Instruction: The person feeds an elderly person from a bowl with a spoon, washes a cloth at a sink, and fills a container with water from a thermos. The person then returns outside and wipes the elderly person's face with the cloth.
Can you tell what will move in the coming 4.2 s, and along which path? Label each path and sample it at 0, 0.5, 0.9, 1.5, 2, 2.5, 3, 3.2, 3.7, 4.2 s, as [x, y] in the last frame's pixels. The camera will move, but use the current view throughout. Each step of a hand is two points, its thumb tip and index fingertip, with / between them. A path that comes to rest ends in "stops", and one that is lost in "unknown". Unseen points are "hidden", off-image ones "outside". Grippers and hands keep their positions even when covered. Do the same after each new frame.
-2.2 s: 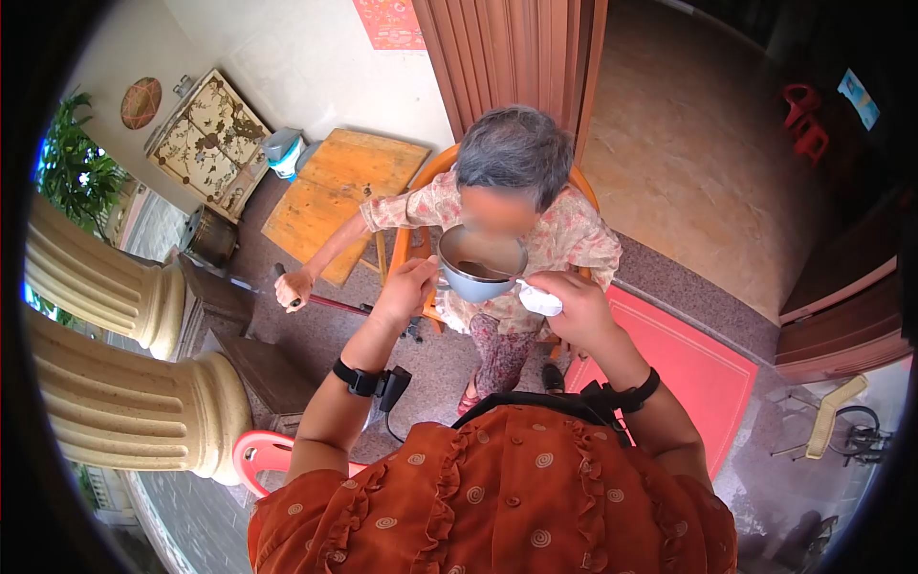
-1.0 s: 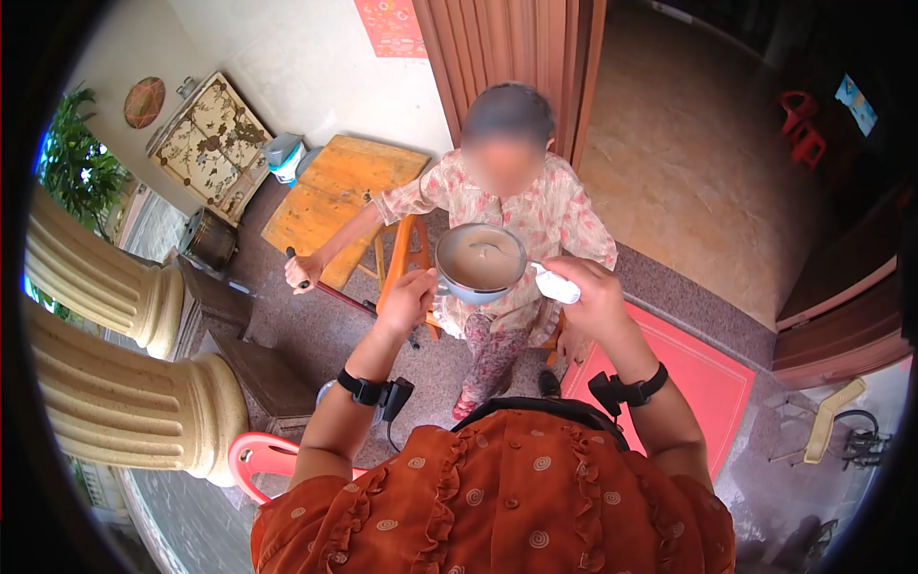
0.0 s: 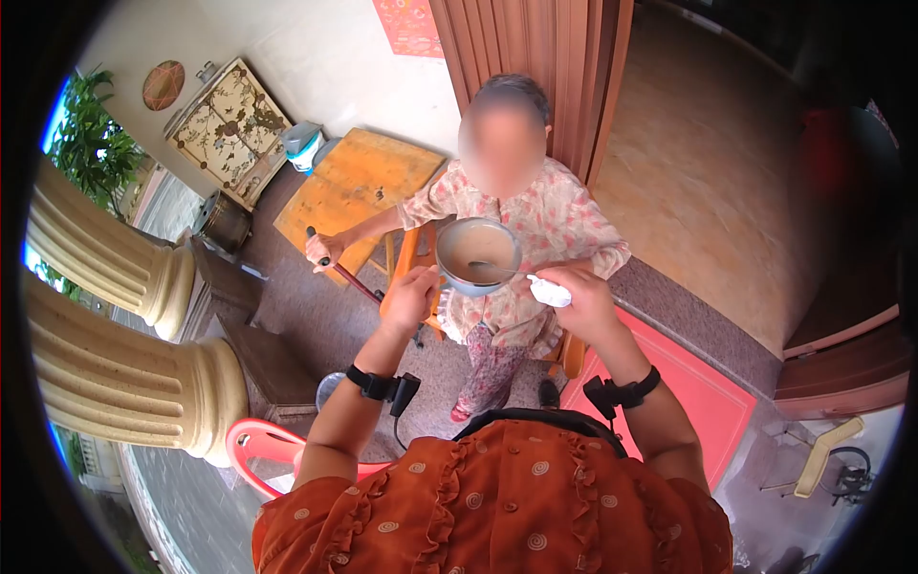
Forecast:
light blue metal bowl with handles: [478, 255] [490, 249] [463, 257] [404, 328] [419, 333] [466, 287] [417, 290] [376, 319] [328, 392] [331, 397]
long metal spoon: [502, 270] [519, 246] [500, 241] [425, 325] [421, 344] [481, 301] [432, 299] [385, 324] [330, 426] [311, 431]
crumpled white tissue: [549, 291] [568, 271] [546, 254] [471, 324] [469, 347] [530, 323] [486, 326] [456, 336] [402, 350] [371, 367]
left hand: [434, 262]/[430, 283] [453, 263]/[453, 282] [429, 282]/[431, 298] [373, 355]/[377, 372] [384, 351]/[383, 368] [427, 298]/[428, 315] [381, 320]/[382, 335] [350, 352]/[353, 369] [294, 420]/[298, 436] [294, 427]/[305, 437]
right hand: [555, 292]/[543, 272] [571, 266]/[562, 250] [551, 252]/[538, 236] [478, 320]/[459, 308] [469, 347]/[455, 333] [533, 325]/[521, 305] [495, 324]/[476, 300] [465, 332]/[448, 302] [406, 340]/[401, 335] [374, 363]/[367, 371]

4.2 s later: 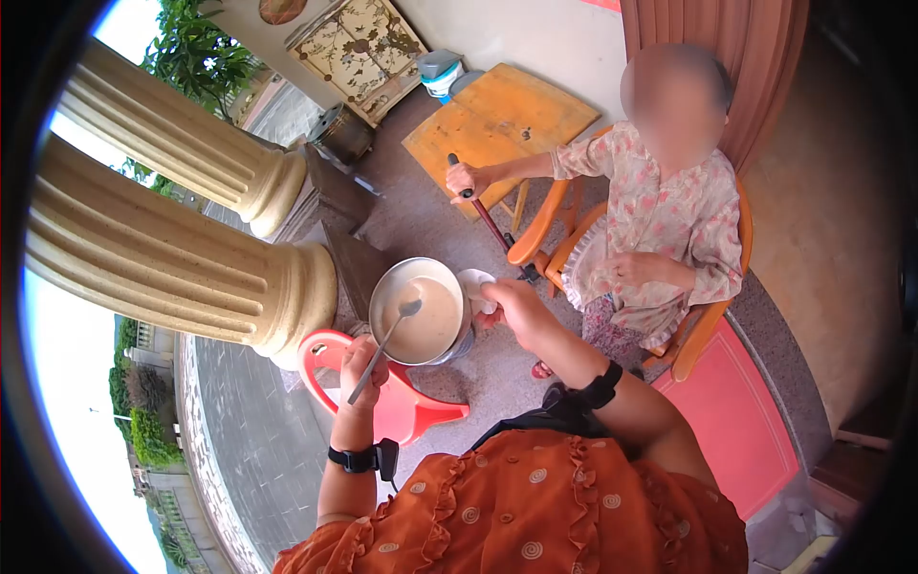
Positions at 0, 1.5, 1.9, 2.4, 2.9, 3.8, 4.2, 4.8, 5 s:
light blue metal bowl with handles: [419, 311] [566, 226] [556, 227] [560, 225] [575, 218] [591, 222] [635, 219] [659, 232] [653, 234]
long metal spoon: [384, 344] [573, 257] [564, 258] [569, 257] [581, 252] [598, 254] [641, 254] [669, 255] [673, 257]
crumpled white tissue: [478, 288] [681, 145] [683, 132] [686, 136] [702, 161] [693, 149] [711, 246] [656, 290] [669, 287]
left hand: [367, 335]/[375, 349] [524, 246]/[520, 262] [514, 248]/[512, 264] [518, 246]/[516, 262] [531, 240]/[529, 255] [545, 239]/[543, 259] [592, 230]/[589, 249] [621, 238]/[622, 252] [615, 236]/[609, 250]
right hand: [484, 285]/[471, 292] [676, 147]/[682, 141] [673, 138]/[677, 129] [675, 143]/[679, 140] [707, 153]/[711, 153] [692, 140]/[695, 139] [719, 244]/[716, 240] [668, 286]/[668, 267] [675, 283]/[675, 269]

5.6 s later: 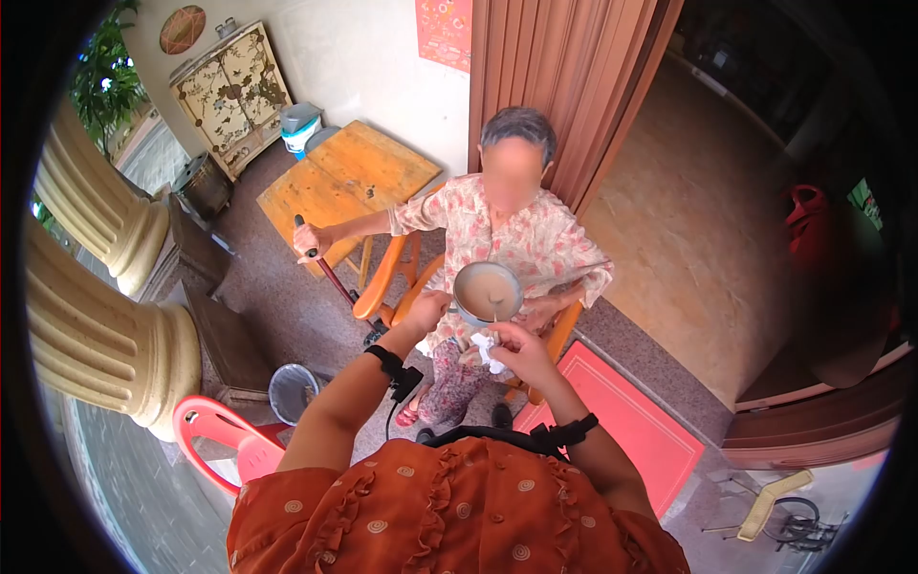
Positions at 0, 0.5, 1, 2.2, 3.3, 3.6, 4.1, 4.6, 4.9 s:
light blue metal bowl with handles: [488, 294] [490, 308] [474, 320] [477, 300] [473, 292] [475, 289] [486, 317] [478, 343] [460, 340]
long metal spoon: [495, 317] [486, 342] [450, 363] [439, 332] [429, 317] [433, 295] [455, 282] stops
crumpled white tissue: [488, 350] [526, 363] [501, 362] [483, 339] [476, 329] [477, 329] [514, 355] [528, 345] [516, 305]
left hand: [449, 291]/[441, 305] [448, 302]/[437, 315] [432, 315]/[423, 330] [299, 467]/[307, 467] [300, 457]/[309, 458] [314, 436]/[320, 438] [435, 298]/[449, 305] [423, 307]/[437, 306] [426, 329]/[431, 330]
right hand: [493, 346]/[489, 326] [528, 338]/[517, 342] [504, 329]/[490, 342] [494, 314]/[479, 327] [486, 305]/[475, 315] [484, 305]/[475, 313] [515, 325]/[503, 330] [521, 312]/[514, 334] [521, 275]/[515, 295]

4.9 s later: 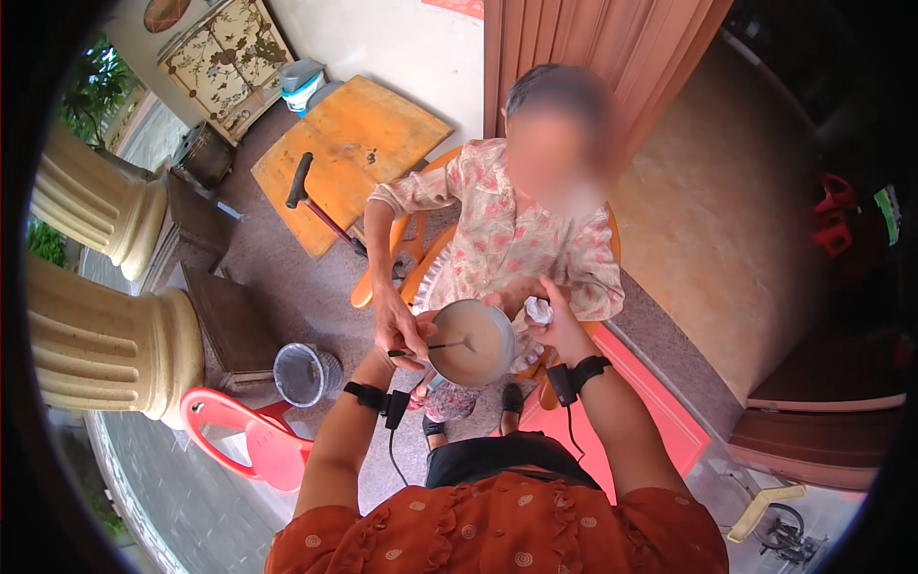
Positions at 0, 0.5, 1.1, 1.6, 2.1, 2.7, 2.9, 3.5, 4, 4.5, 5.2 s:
light blue metal bowl with handles: [470, 343] [448, 302] [467, 284] [473, 277] [483, 271] [490, 265] [490, 265] [487, 269] [473, 263] [476, 262] [500, 268]
long metal spoon: [438, 346] [413, 335] [491, 326] [501, 328] [494, 327] [496, 290] [497, 273] stops
crumpled white tissue: [538, 310] [553, 330] [550, 332] [679, 353] [620, 409] [535, 327] [532, 317] [542, 332] [526, 316] [529, 315] [556, 312]
left hand: [431, 330]/[437, 331] [410, 316]/[421, 292] [455, 308]/[437, 286] [465, 299]/[444, 278] [466, 291]/[448, 274] [477, 293]/[455, 271] [482, 292]/[455, 270] [479, 299]/[458, 274] [469, 292]/[442, 274] [476, 291]/[442, 275] [504, 297]/[464, 281]
right hand: [546, 273]/[537, 297] [555, 302]/[549, 313] [561, 306]/[554, 319] [690, 332]/[682, 337] [632, 389]/[621, 395] [535, 309]/[546, 286] [527, 299]/[532, 273] [538, 317]/[537, 298] [528, 293]/[531, 277] [529, 295]/[530, 282] [566, 297]/[574, 282]

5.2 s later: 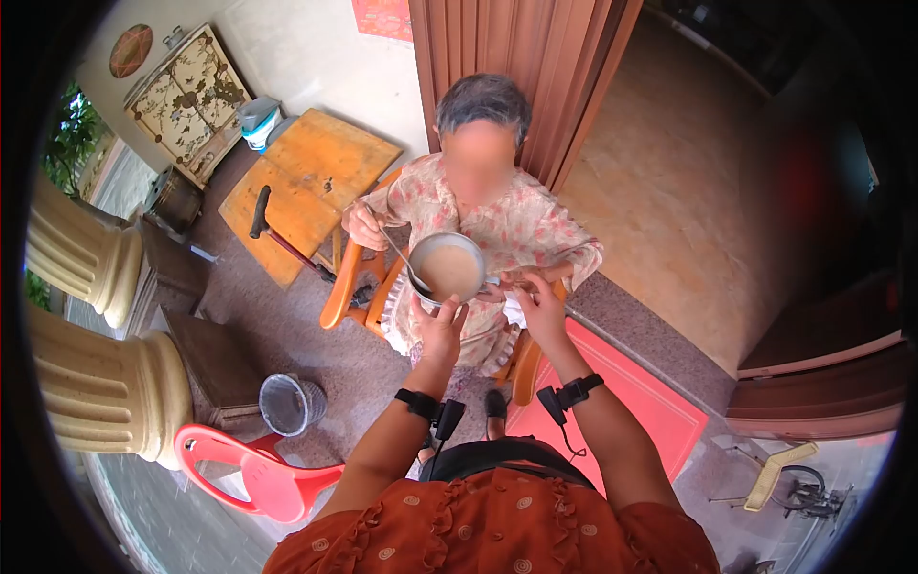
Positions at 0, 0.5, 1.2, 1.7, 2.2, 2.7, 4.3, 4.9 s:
light blue metal bowl with handles: [446, 268] [432, 261] [409, 252] [409, 252] [409, 252] [409, 252] hidden hidden
crumpled white tissue: [515, 309] [536, 356] [488, 377] [259, 427] [268, 425] hidden hidden hidden
left hand: [454, 296]/[418, 288] [441, 289]/[408, 282] [339, 388]/[342, 383] [308, 533]/[308, 525] [337, 464]/[331, 449] [547, 413]/[548, 410] [662, 102]/[658, 106] unknown
right hand: [517, 290]/[524, 275] [534, 335]/[535, 328] [466, 361]/[465, 362] [244, 434]/[250, 414] [493, 459]/[493, 438] [656, 477]/[657, 470] [743, 141]/[742, 144] unknown

